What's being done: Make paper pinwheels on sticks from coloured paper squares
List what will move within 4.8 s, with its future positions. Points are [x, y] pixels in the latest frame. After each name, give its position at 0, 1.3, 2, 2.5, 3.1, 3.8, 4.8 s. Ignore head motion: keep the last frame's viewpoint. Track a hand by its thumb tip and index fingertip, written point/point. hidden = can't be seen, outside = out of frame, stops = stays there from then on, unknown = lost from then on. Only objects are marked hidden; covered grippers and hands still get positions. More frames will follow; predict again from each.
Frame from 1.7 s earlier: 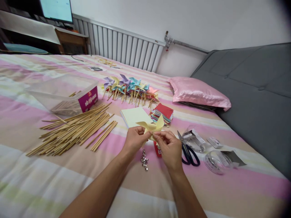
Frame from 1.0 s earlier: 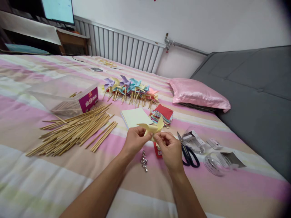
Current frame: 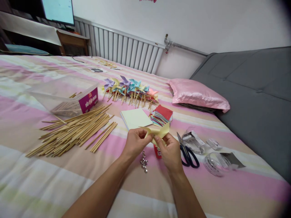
yellow paper pinwheel: [157, 133] [158, 134] [159, 138] [158, 139] [157, 140] [154, 149] [151, 149]
left hand: [156, 135]/[151, 139] [156, 138]/[154, 139] [109, 123]/[110, 124] [102, 134]/[103, 133] [105, 128]/[105, 131] [140, 140]/[137, 143] [140, 143]/[136, 147]
right hand: [155, 135]/[154, 131] [155, 136]/[155, 132] [155, 139]/[155, 134] [154, 139]/[155, 134] [153, 140]/[153, 136] [156, 146]/[154, 145] [155, 148]/[154, 147]

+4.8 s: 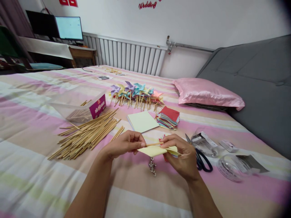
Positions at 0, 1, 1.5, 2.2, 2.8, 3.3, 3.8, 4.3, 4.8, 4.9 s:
yellow paper pinwheel: [158, 151] [157, 152] [157, 152] [157, 152] [158, 152] [159, 152] [161, 149] [160, 137] [168, 127] [168, 128]
thin wooden stick: [148, 145] [148, 145] [148, 145] [148, 146] [148, 145] [148, 145] [149, 144] [146, 141] [155, 140] [155, 141]
left hand: [147, 145]/[144, 149] [148, 145]/[144, 148] [148, 145]/[144, 149] [148, 146]/[144, 149] [147, 146]/[144, 149] [147, 147]/[144, 150] [149, 146]/[145, 148] [149, 140]/[146, 144] [159, 145]/[158, 149] [159, 146]/[159, 151]
right hand: [162, 150]/[161, 149] [161, 151]/[161, 150] [161, 152]/[162, 151] [161, 153]/[162, 151] [162, 152]/[163, 151] [163, 151]/[164, 152] [165, 145]/[167, 144] [162, 144]/[167, 131] [177, 131]/[178, 129] [180, 130]/[179, 129]

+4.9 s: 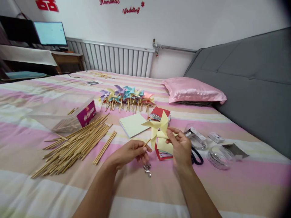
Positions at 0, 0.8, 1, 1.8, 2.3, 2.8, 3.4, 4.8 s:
yellow paper pinwheel: [158, 129] [159, 119] [159, 119] [162, 126] [162, 126] [164, 131] [166, 131] [153, 119]
thin wooden stick: [146, 144] [145, 133] [145, 133] [147, 138] [147, 137] [147, 141] [147, 141] [142, 132]
left hand: [151, 148]/[151, 153] [147, 137]/[148, 143] [146, 137]/[148, 143] [149, 142]/[149, 149] [149, 141]/[148, 148] [150, 145]/[149, 152] [148, 145]/[148, 151] [143, 137]/[145, 142]
right hand: [169, 130]/[169, 128] [166, 131]/[164, 132] [162, 133]/[160, 133] [181, 130]/[172, 127] [181, 131]/[170, 132] [181, 132]/[177, 121] [169, 131]/[171, 127] [172, 130]/[181, 122]

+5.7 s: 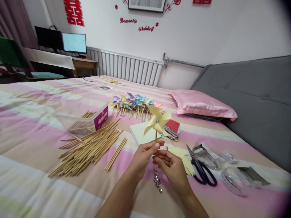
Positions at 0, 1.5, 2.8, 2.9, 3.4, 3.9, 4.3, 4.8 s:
yellow paper pinwheel: [157, 121] [165, 93] [157, 107] stops
thin wooden stick: [156, 139] [162, 107] hidden hidden hidden hidden hidden hidden
left hand: [160, 144]/[165, 145] [153, 145]/[154, 145] [150, 143]/[152, 144] [150, 142]/[151, 144] [152, 145]/[151, 146] [148, 166]/[149, 164] [140, 216]/[142, 194] outside
right hand: [155, 157]/[154, 153] [162, 107]/[164, 107] unknown

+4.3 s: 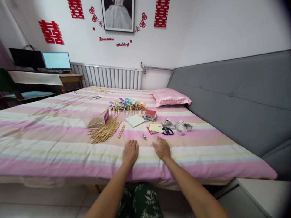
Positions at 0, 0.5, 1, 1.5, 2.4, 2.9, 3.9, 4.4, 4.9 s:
left hand: [138, 145]/[137, 141] [137, 157]/[136, 148] [138, 156]/[136, 147] [137, 156]/[136, 147] [138, 150]/[136, 142] [135, 130]/[133, 125] [137, 124]/[134, 121] [136, 123]/[135, 122] [134, 122]/[135, 123]
right hand: [155, 142]/[157, 137] [156, 142]/[159, 138] [156, 141]/[159, 137] [156, 141]/[158, 137] [155, 139]/[158, 135] [151, 122]/[151, 119] [155, 118]/[156, 118] [154, 118]/[154, 118] [153, 119]/[153, 119]

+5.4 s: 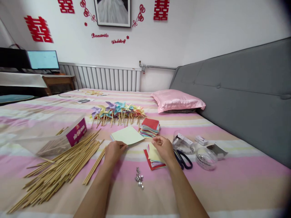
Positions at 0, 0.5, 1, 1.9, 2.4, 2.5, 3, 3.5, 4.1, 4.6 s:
left hand: [127, 145]/[126, 146] [129, 148]/[128, 146] [130, 148]/[129, 147] [125, 145]/[126, 147] [127, 145]/[126, 150] [127, 145]/[126, 151] [128, 147]/[128, 148] [128, 150]/[127, 148] [123, 154]/[128, 148] [122, 153]/[127, 148]

